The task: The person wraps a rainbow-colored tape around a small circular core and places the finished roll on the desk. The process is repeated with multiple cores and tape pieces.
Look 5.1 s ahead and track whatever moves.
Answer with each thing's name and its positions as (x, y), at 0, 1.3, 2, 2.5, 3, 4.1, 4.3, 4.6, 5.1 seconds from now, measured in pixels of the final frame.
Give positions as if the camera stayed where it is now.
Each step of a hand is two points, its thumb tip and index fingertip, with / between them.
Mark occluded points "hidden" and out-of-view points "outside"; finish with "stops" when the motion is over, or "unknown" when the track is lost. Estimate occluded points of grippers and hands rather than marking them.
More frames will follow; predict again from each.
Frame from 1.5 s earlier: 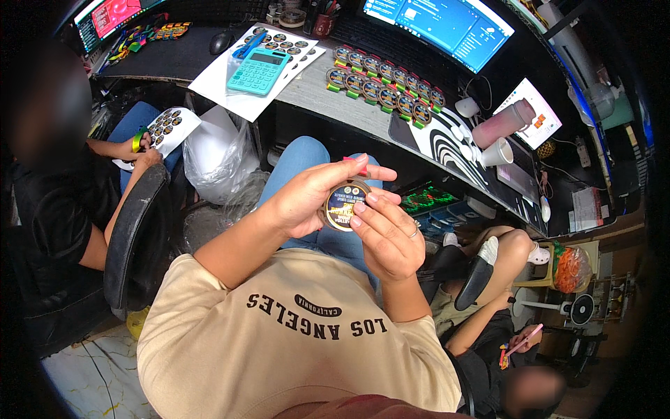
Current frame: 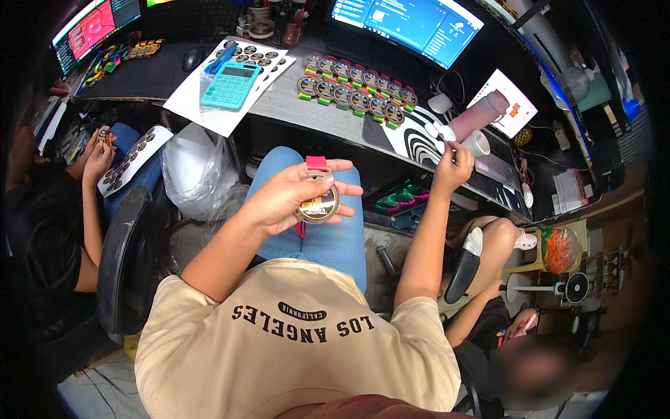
medal with rainbow ribbon: (318, 201) (319, 187) (318, 188) (319, 184) (308, 219) (424, 156) (420, 157) (398, 136) (372, 141)
left hand: (332, 174)/(346, 166) (303, 136)/(350, 154) (305, 134)/(351, 151) (300, 131)/(347, 147) (316, 167)/(334, 222) (384, 162)/(406, 196) (401, 154)/(404, 190) (382, 130)/(374, 161) (345, 134)/(322, 158)
right hand: (444, 148)/(448, 146) (310, 239)/(310, 193) (314, 207)/(321, 170) (309, 215)/(315, 177) (362, 186)/(317, 196) (518, 101)/(488, 40) (442, 180)/(467, 75) (435, 160)/(432, 116) (441, 171)/(433, 158)

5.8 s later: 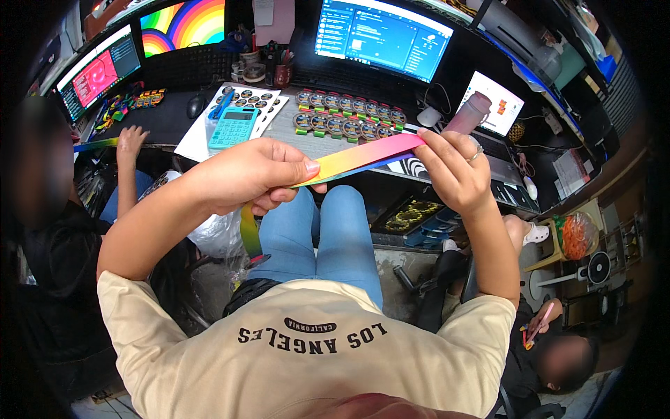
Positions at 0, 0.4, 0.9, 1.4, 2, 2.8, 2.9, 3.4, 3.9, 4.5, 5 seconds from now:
medal with rainbow ribbon: (345, 162) (353, 165) (340, 171) (339, 185) (337, 168) (349, 172) (343, 179) (341, 188) (323, 166) (321, 188) (313, 180)
left hand: (322, 164)/(320, 192) (337, 171)/(336, 195) (353, 141)/(365, 137) (366, 148)/(372, 121) (346, 116)/(343, 97) (340, 158)/(346, 124) (341, 152)/(344, 124) (320, 143)/(328, 143) (305, 144)/(304, 150) (286, 177)/(281, 181) (274, 173)/(269, 193)
right hand: (427, 157)/(423, 144) (421, 146)/(426, 145) (351, 201)/(340, 192) (318, 231)/(325, 208) (325, 223)/(329, 210) (343, 214)/(342, 214) (338, 216)/(339, 216) (359, 225)/(365, 222) (400, 207)/(395, 194) (415, 219)/(406, 200) (422, 183)/(413, 179)

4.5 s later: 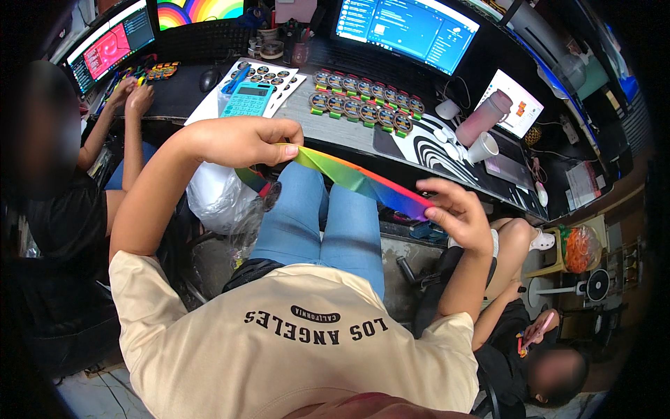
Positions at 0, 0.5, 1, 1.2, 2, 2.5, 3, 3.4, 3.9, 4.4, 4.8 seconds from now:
medal with rainbow ribbon: (335, 170) (328, 161) (331, 171) (331, 177) (331, 173) (330, 173) (325, 170) (334, 158) (359, 152) (350, 159) (347, 165)
left hand: (299, 155)/(293, 159) (287, 150)/(281, 171) (283, 152)/(273, 178) (281, 155)/(272, 182) (284, 157)/(277, 188) (286, 159)/(283, 194) (286, 153)/(285, 187) (326, 159)/(343, 171) (363, 139)/(382, 111) (372, 139)/(379, 117) (373, 138)/(381, 116)
right hand: (428, 211)/(421, 191) (439, 175)/(431, 170) (424, 216)/(438, 191) (435, 193)/(437, 181) (411, 194)/(415, 181) (398, 192)/(411, 185) (413, 185)/(415, 186) (390, 168)/(383, 158) (344, 195)/(344, 182) (328, 210)/(332, 185) (326, 205)/(329, 190)

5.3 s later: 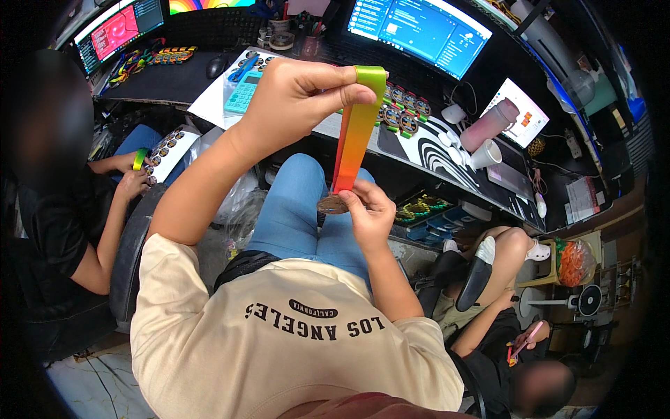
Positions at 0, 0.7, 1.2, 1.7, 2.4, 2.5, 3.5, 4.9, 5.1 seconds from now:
medal with rainbow ribbon: (354, 145) (380, 185) (374, 220) (371, 189) (393, 166) (400, 164) (420, 134) stops
left hand: (360, 100)/(366, 83) (342, 209)/(377, 183) (344, 208)/(368, 193) (361, 194)/(383, 161) (377, 170)/(388, 159) (378, 166)/(388, 157) (419, 173)/(426, 154) (364, 220)/(373, 205) (361, 224)/(371, 209)
right hand: (341, 192)/(343, 185) (352, 193)/(341, 194) (396, 198)/(399, 195) (383, 193)/(400, 162) (400, 170)/(413, 160) (408, 166)/(420, 158) (424, 134)/(427, 134) (459, 158)/(469, 156) (456, 162)/(462, 161)

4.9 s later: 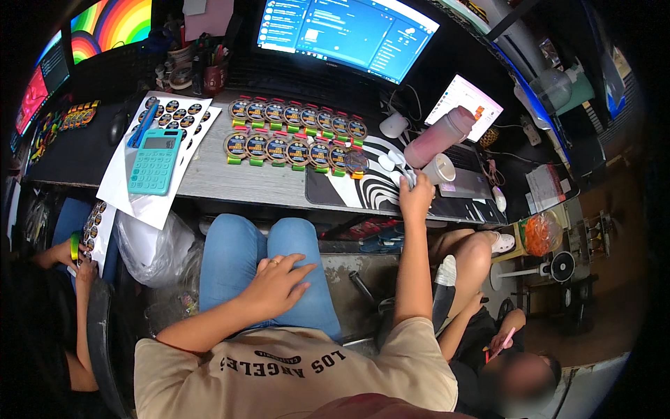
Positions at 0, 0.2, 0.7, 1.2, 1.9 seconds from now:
white round sticker backings: (405, 178) (405, 182) (299, 251) (287, 256) (245, 258)
white round sticker backings: (390, 160) (390, 160) (390, 160) (393, 161) (245, 260)
left hand: (306, 287)/(313, 267) (304, 292)/(312, 272) (295, 224)/(316, 230) (288, 228)/(303, 243) (236, 240)/(247, 249)
right hand: (405, 178)/(416, 172) (402, 180)/(409, 177) (307, 253)/(301, 235) (393, 164)/(392, 155) (249, 272)/(239, 260)

